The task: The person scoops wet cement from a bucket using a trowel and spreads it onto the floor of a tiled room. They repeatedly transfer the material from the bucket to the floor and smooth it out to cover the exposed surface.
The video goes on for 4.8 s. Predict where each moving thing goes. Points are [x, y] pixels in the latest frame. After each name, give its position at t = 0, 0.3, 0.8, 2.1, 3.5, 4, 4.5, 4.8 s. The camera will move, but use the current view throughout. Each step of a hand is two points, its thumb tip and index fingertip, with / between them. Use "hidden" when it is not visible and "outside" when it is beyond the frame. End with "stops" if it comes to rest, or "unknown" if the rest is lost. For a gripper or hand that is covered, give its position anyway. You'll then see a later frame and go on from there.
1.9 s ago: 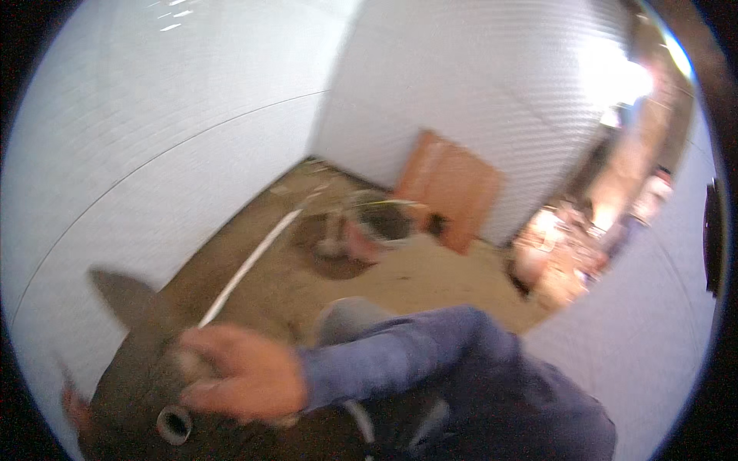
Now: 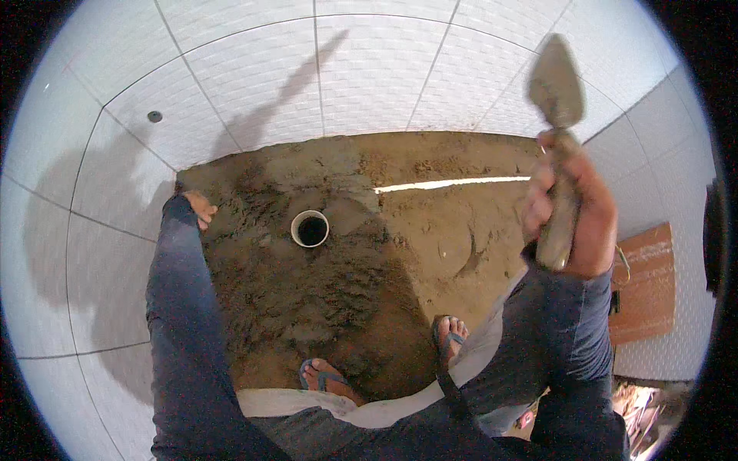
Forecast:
pointed steel trowel: [557, 109] [547, 104] hidden [460, 181] [661, 293] [605, 247] [611, 240] [615, 235]
left hand: [207, 215]/[205, 210] [208, 201]/[206, 201] [204, 177]/[207, 184] [294, 176]/[288, 178] [431, 412]/[398, 410] outside [543, 449]/[529, 454] [542, 450]/[526, 458]
right hand: [569, 153]/[543, 141] [546, 153]/[528, 143] [417, 355]/[413, 336] [459, 282]/[483, 240] [661, 314]/[652, 316] [607, 248]/[604, 245] [616, 241]/[612, 242] [620, 246]/[617, 243]

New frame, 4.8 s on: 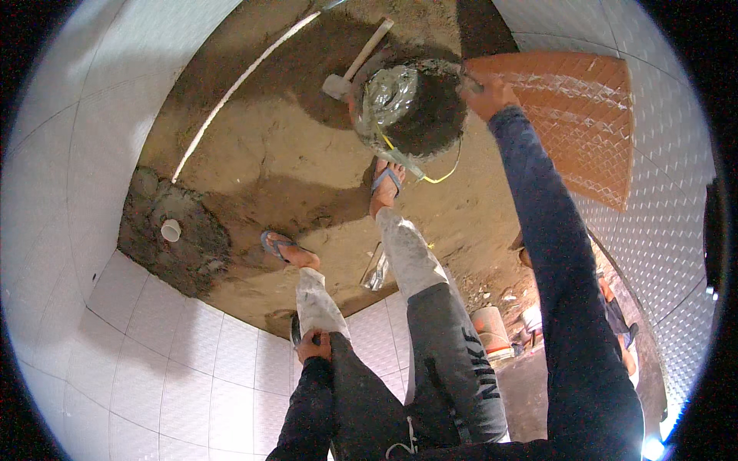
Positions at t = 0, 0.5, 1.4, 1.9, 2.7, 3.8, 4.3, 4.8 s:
pointed steel trowel: [452, 73] [432, 78] hidden hidden hidden hidden hidden hidden
mallet with wooden handle: [348, 71] [348, 71] [345, 70] [270, 113] [218, 211] stops
left hand: [325, 332]/[319, 333] [327, 334]/[321, 332] [329, 337]/[325, 336] [315, 336]/[313, 334] [291, 346]/[288, 334] [213, 405]/[213, 398] outside unknown
right hand: [457, 95]/[462, 81] [450, 101]/[453, 91] [331, 113]/[337, 100] [312, 131]/[320, 111] [465, 365]/[469, 344] [410, 381]/[412, 369] [385, 389]/[388, 374] [411, 354]/[407, 346]

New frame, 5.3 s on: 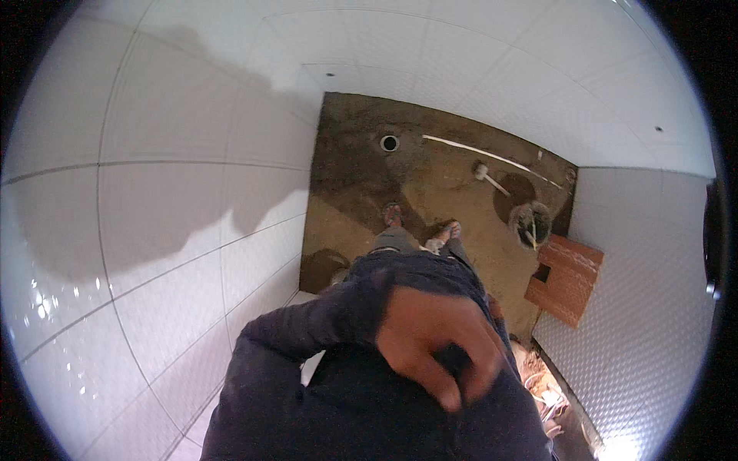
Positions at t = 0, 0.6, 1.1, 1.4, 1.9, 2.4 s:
left hand: [444, 414]/[455, 393] [344, 368]/[351, 350] [379, 302]/[380, 287] [420, 224]/[421, 202] [560, 7]/outside unknown
right hand: [476, 303]/[476, 296] [462, 342]/[461, 332] [470, 338]/[471, 328] [480, 326]/[481, 323] [492, 327]/[485, 331] [524, 301]/[514, 303]

